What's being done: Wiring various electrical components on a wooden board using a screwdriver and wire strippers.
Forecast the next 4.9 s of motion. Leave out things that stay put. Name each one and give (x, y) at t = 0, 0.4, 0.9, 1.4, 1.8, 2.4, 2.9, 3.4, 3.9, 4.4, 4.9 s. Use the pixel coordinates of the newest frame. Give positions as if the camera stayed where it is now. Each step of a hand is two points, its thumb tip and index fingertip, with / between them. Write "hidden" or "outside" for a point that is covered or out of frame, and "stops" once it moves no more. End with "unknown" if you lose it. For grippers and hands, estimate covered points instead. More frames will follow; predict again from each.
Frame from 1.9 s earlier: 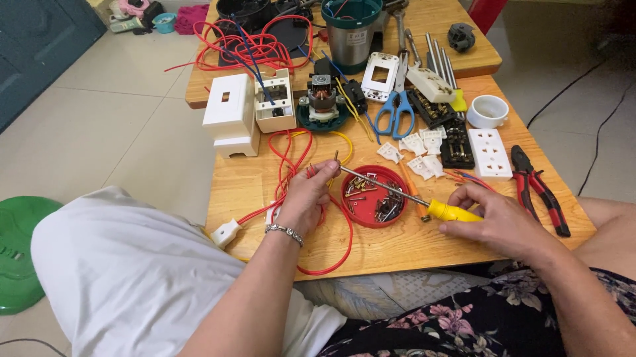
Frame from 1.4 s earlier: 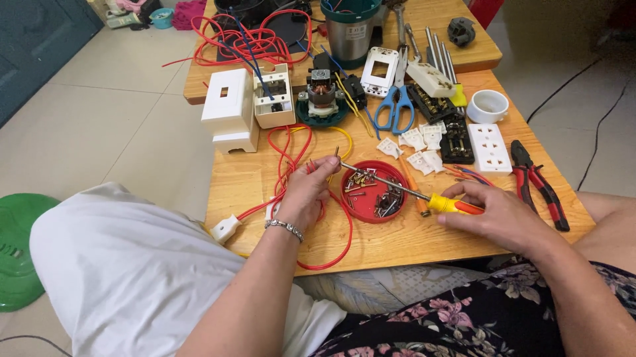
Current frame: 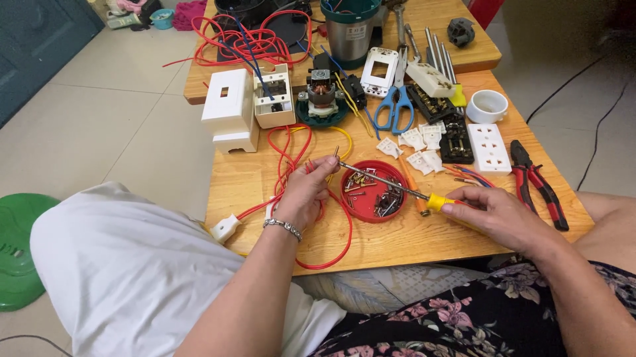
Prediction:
yellow and red screwdriver: (431, 200) (433, 200) (438, 181) (436, 183) stops
small metal plug pin: (337, 154) (335, 153) (337, 153) (359, 174) hidden hidden hidden hidden hidden hidden hidden
left hand: (331, 158)/(335, 160) (331, 157)/(334, 161) (334, 160)/(335, 161) (360, 179)/(356, 177) (366, 185)/(354, 167) (344, 154)/(344, 147) (349, 162)/(331, 121) (305, 169)/(304, 166) (334, 174)/(332, 158) (305, 164)/(308, 159) (274, 193)/(281, 190)
right hand: (447, 209)/(446, 209) (450, 207)/(443, 209) (453, 188)/(446, 198) (450, 189)/(445, 200) stops

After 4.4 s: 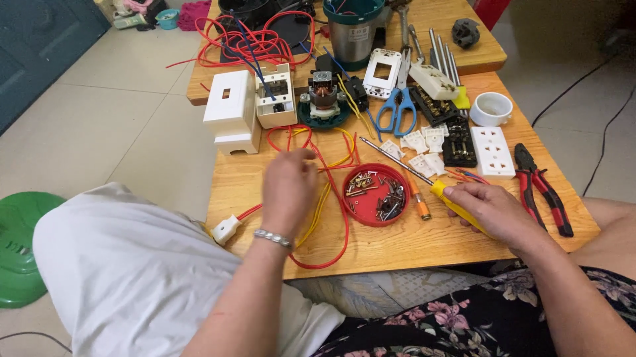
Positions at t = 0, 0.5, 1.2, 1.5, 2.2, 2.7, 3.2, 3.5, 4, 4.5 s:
white plug with red cord: (281, 213) (281, 213) (281, 213) (281, 213) (281, 213) (281, 213) (281, 213) (281, 213) (295, 218) (319, 210)
white plug with red cord: (226, 229) (226, 229) (226, 229) (230, 222) (224, 224) (221, 224) (212, 217) (215, 218) stops
yellow wire: (319, 206) (319, 206) (325, 202) (329, 204) (334, 208) stops
left hand: (308, 166)/(311, 160) (277, 194)/(284, 191) (319, 148)/(323, 144) (328, 123)/(334, 115) (283, 178)/(274, 182) (284, 173)/(285, 162) (268, 181)/(264, 171) (272, 207)/(264, 216) (288, 205)/(281, 215) (290, 204)/(305, 190)

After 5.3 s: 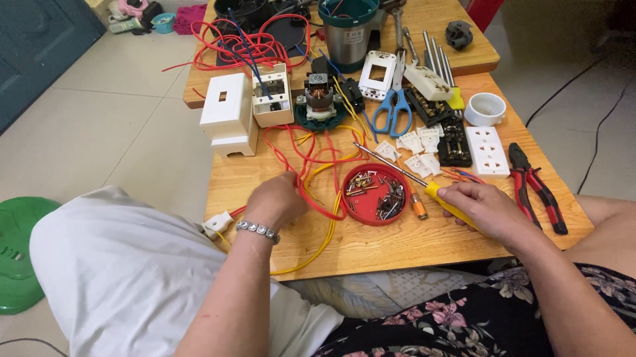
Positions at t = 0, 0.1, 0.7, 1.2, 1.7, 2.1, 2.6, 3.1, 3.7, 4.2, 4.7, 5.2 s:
yellow and red screwdriver: (430, 187) (430, 186) (431, 187) (430, 188) (431, 189) (431, 188) (430, 190) (431, 188) (431, 189) (435, 185) (430, 190) (422, 213)
white plug with red cord: hidden hidden hidden (313, 184) (316, 170) (336, 202) (334, 216) (330, 219) (306, 188) (356, 199) (341, 157) (340, 147)
left hand: (296, 204)/(294, 189) (272, 192)/(286, 183) (283, 179)/(288, 171) (300, 173)/(305, 162) (299, 162)/(308, 163) (319, 176)/(309, 184) (276, 193)/(270, 194) (329, 210)/(302, 210) (307, 170)/(298, 164) (338, 205)/(355, 180) (336, 163)/(329, 166) (334, 155)/(339, 153)
right hand: (443, 193)/(441, 203) (443, 192)/(441, 203) (443, 194)/(441, 203) (444, 194)/(440, 201) (444, 194)/(441, 203) (445, 194)/(442, 204) (444, 194)/(442, 204) (445, 195)/(441, 202) (442, 194)/(441, 203) (447, 193)/(445, 204) (444, 199)/(436, 206) (433, 235)/(428, 216)

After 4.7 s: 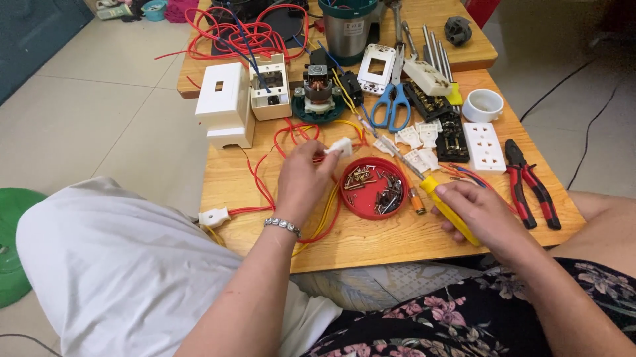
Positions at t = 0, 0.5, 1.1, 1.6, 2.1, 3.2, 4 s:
yellow and red screwdriver: (427, 183) (420, 205) (426, 193) (423, 192) (424, 193) (419, 198) (408, 212)
white plug with red cord: (340, 149) (338, 139) (352, 155) (350, 152) (347, 131) (335, 140) (343, 138)
left hand: (334, 155)/(327, 158) (331, 147)/(337, 146) (344, 156)/(341, 138) (346, 144)/(340, 142) (340, 147)/(333, 131) (340, 150)/(329, 134) (346, 150)/(344, 140)
right hand: (441, 192)/(432, 200) (430, 227)/(425, 209) (433, 214)/(430, 197) (430, 211)/(431, 196) (428, 211)/(429, 197) (423, 216)/(424, 201) (419, 227)/(414, 217)

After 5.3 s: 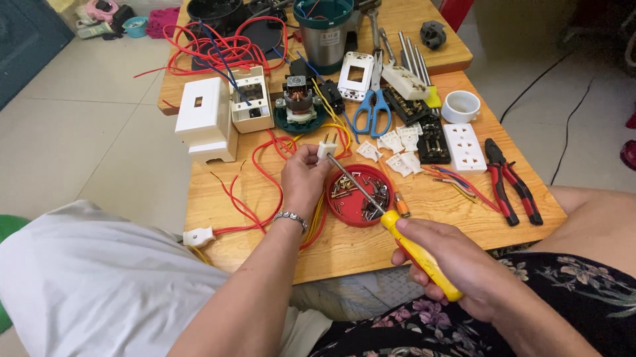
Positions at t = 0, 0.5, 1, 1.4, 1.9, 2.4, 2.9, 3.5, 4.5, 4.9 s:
yellow and red screwdriver: (389, 218) (393, 210) (392, 215) (394, 210) (392, 211) (395, 205) (395, 205) (396, 204) (443, 212) (445, 212)
white plug with red cord: (327, 151) (325, 150) (326, 151) (325, 151) (325, 151) (325, 149) (325, 150) (324, 149) (341, 166) (343, 168)
left hand: (329, 162)/(325, 156) (327, 163)/(324, 155) (328, 164)/(324, 156) (328, 164)/(323, 155) (326, 164)/(323, 156) (327, 162)/(322, 154) (327, 161)/(322, 155) (327, 163)/(323, 155) (341, 183)/(339, 174) (342, 185)/(341, 175)
right hand: (404, 223)/(390, 237) (393, 229)/(406, 213) (406, 251)/(399, 210) (411, 247)/(404, 209) (405, 241)/(403, 209) (408, 241)/(413, 202) (409, 225)/(415, 212) (415, 227)/(422, 216) (474, 228)/(455, 217) (474, 230)/(458, 219)

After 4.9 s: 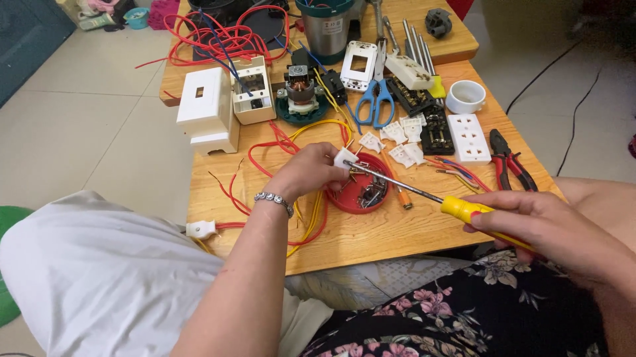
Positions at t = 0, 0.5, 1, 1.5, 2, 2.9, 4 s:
yellow and red screwdriver: (447, 203) (412, 208) (409, 220) (409, 213) (426, 209) (422, 198) (427, 190)
white plug with red cord: (345, 159) (334, 145) (337, 149) (336, 142) (343, 154) stops
round red dish of screws: (358, 183) (350, 169) stops
left hand: (343, 176)/(343, 166) (335, 161)/(334, 154) (337, 164)/(333, 156) (334, 155)/(334, 147) (339, 166)/(338, 160) stops
right hand: (476, 220)/(460, 210) (432, 230)/(427, 217) (438, 233)/(417, 250) (426, 252)/(420, 217) (444, 243)/(450, 212) (453, 217)/(462, 217) (456, 225)/(462, 193)

